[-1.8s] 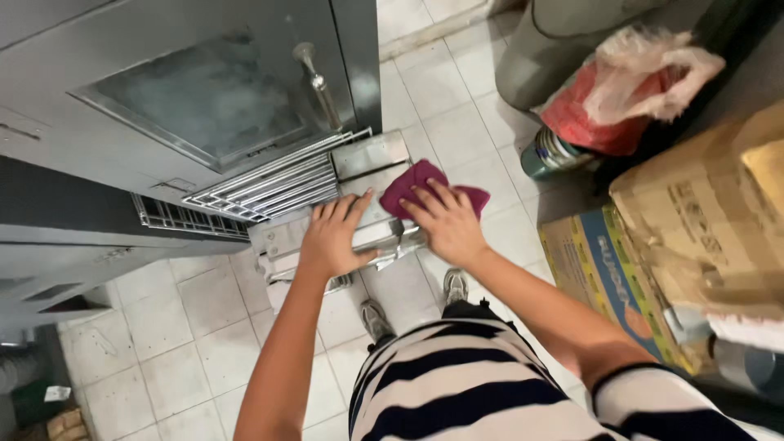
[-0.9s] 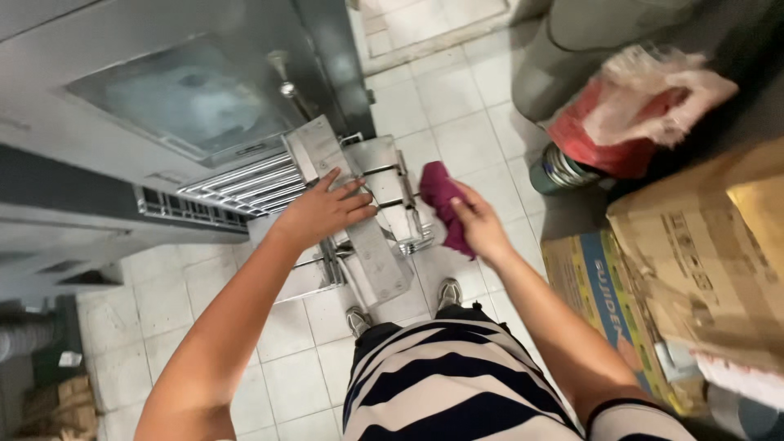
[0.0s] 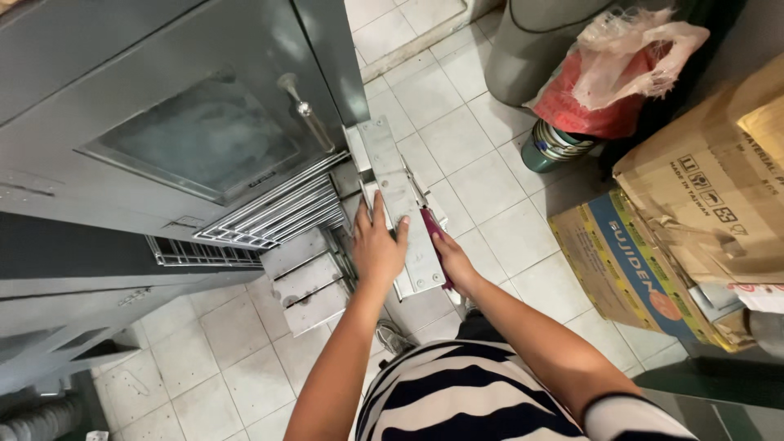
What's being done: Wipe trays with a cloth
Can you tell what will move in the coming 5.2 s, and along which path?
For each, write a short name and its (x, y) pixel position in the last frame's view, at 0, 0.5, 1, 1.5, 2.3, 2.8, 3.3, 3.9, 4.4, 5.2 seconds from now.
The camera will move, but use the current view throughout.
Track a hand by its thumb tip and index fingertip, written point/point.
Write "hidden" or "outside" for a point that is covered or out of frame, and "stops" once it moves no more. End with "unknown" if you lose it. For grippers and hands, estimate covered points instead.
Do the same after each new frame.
maroon cloth: (435, 243) (398, 198) (407, 198) (406, 205) (405, 192) (409, 225) (416, 256) (366, 166) (367, 154) (377, 160)
metal baking tray: (394, 208) (375, 206) (379, 200) (382, 200) (379, 208) (376, 210) (369, 208) (372, 211) (379, 213) (390, 210)
left hand: (408, 227)/(378, 200) (385, 228)/(350, 200) (387, 221)/(349, 194) (391, 219)/(355, 190) (386, 228)/(349, 199) (381, 226)/(347, 196) (379, 227)/(348, 193) (368, 220)/(345, 190) (374, 220)/(343, 194) (376, 216)/(357, 194)
right hand: (429, 238)/(424, 230) (397, 191)/(392, 183) (397, 181)/(392, 185) (399, 189)/(403, 189) (406, 178)/(406, 180) (415, 221)/(414, 215) (418, 268)/(417, 251) (366, 190)/(357, 172) (371, 183)/(360, 165) (383, 186)/(372, 165)

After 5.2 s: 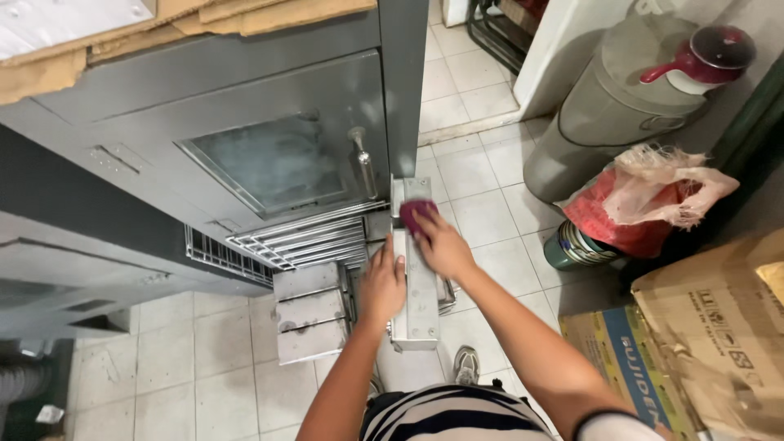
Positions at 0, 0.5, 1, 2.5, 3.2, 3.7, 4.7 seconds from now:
maroon cloth: (416, 217) (427, 311) (420, 297) (423, 207) (427, 225) (434, 294) (421, 249)
left hand: (402, 265)/(390, 241) (399, 261)/(391, 237) (394, 260)/(385, 234) (390, 263)/(376, 239) (387, 264)/(371, 239) stops
right hand: (416, 240)/(411, 219) (419, 345)/(415, 317) (426, 307)/(422, 282) (427, 199)/(427, 188) (439, 213)/(433, 207) (436, 287)/(432, 282) (425, 241)/(419, 235)

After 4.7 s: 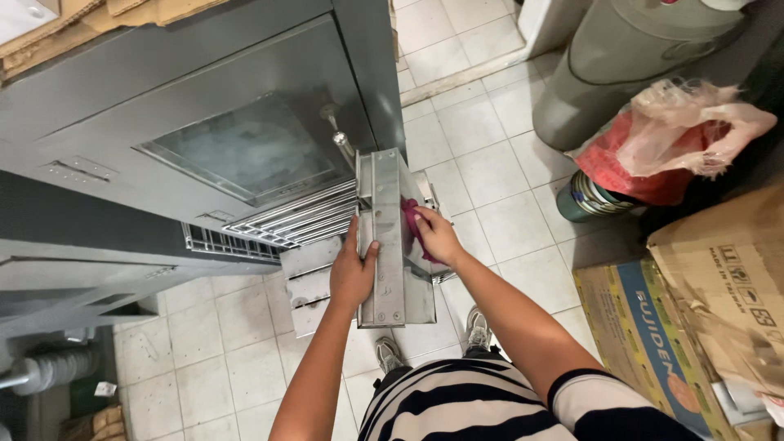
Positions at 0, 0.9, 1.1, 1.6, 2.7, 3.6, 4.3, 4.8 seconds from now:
maroon cloth: (414, 225) (413, 254) (415, 242) (425, 277) (410, 253) (412, 194) (459, 266) (498, 234)
metal baking tray: (392, 240) (391, 237) (389, 240) (387, 239) (386, 233) (389, 240) (407, 234) (396, 240)
left hand: (377, 250)/(355, 224) (376, 249)/(355, 222) (374, 249)/(353, 222) (373, 251)/(352, 223) (373, 247)/(351, 219) (397, 271)/(353, 227) (415, 250)/(373, 203) (386, 291)/(388, 224)
right hand: (417, 217)/(411, 211) (411, 262)/(415, 238) (413, 236)/(416, 219) (421, 274)/(427, 256) (412, 257)/(415, 235) (411, 181)/(415, 168) (447, 261)/(444, 248) (507, 221)/(502, 211)

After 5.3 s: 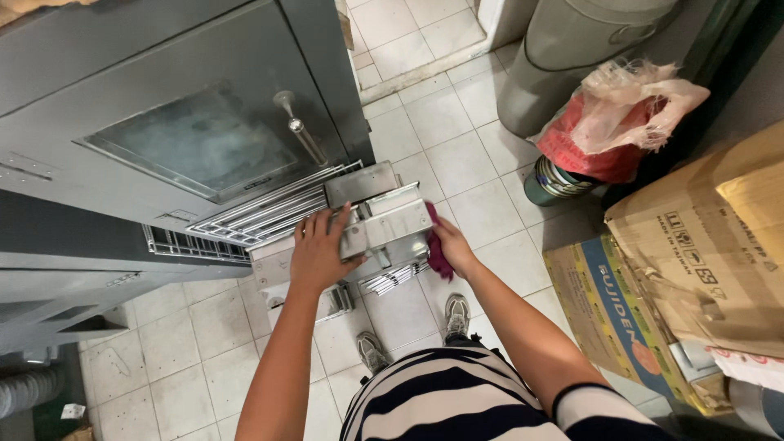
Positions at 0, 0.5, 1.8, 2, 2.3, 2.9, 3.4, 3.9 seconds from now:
maroon cloth: (436, 245) (428, 163) (436, 261) (432, 233) (427, 210) (433, 261) (410, 246) (402, 193)
right hand: (430, 227)/(424, 217) (431, 170)/(428, 144) (430, 236)/(432, 233) (429, 208)/(426, 207) (438, 201)/(434, 191) (429, 233)/(432, 230) (433, 232)/(426, 235) (395, 226)/(386, 207)

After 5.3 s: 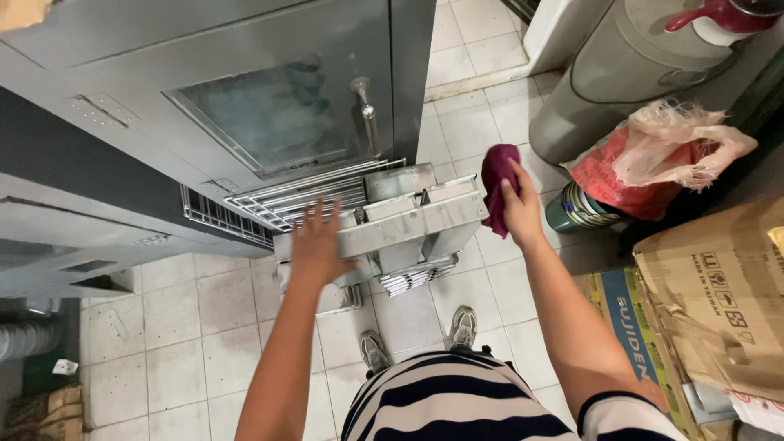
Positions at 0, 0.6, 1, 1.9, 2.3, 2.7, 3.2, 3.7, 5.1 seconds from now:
maroon cloth: (500, 186) (510, 237) (494, 285) (456, 289) (447, 235) (425, 219) (419, 186) (410, 168) (417, 207)
metal baking tray: (386, 230) (409, 237) (410, 231) (405, 221) stops
left hand: (358, 278)/(340, 209) (374, 260)/(401, 210) (372, 230)/(419, 211) (419, 233)/(385, 204) (422, 230)/(388, 198) (420, 232)/(384, 201) (422, 233)/(381, 202) (419, 236)/(378, 204) (416, 237)/(379, 203)
right hand: (506, 188)/(509, 164) (517, 225)/(508, 209) (495, 276)/(482, 259) (455, 281)/(445, 263) (442, 237)/(443, 217) (422, 210)/(426, 200) (414, 179)/(415, 166) (406, 155)/(408, 142) (416, 204)/(419, 187)

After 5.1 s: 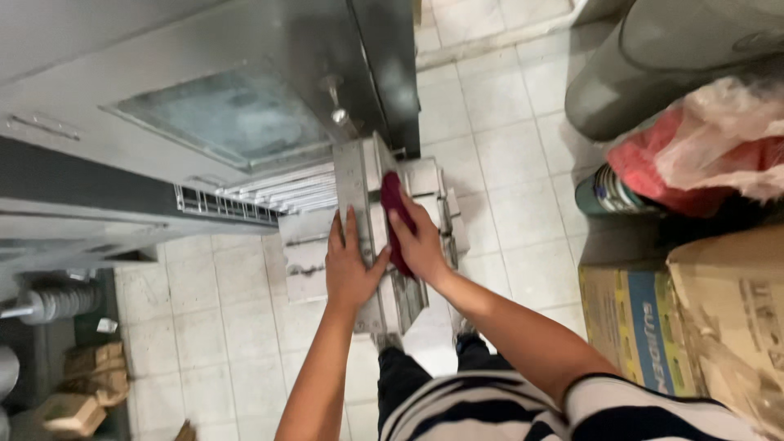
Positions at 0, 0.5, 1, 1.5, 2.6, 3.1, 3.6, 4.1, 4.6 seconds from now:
maroon cloth: (396, 220) (421, 275) (421, 290) (418, 282) (421, 271) (409, 186) (413, 212) (398, 166) (418, 265)
right hand: (393, 219)/(399, 195) (417, 255)/(421, 249) (410, 281)/(418, 266) (414, 283)/(422, 265) (411, 271)/(419, 267) (408, 178)/(408, 178) (407, 198)/(411, 202) (397, 174)/(410, 165) (403, 268)/(411, 256)

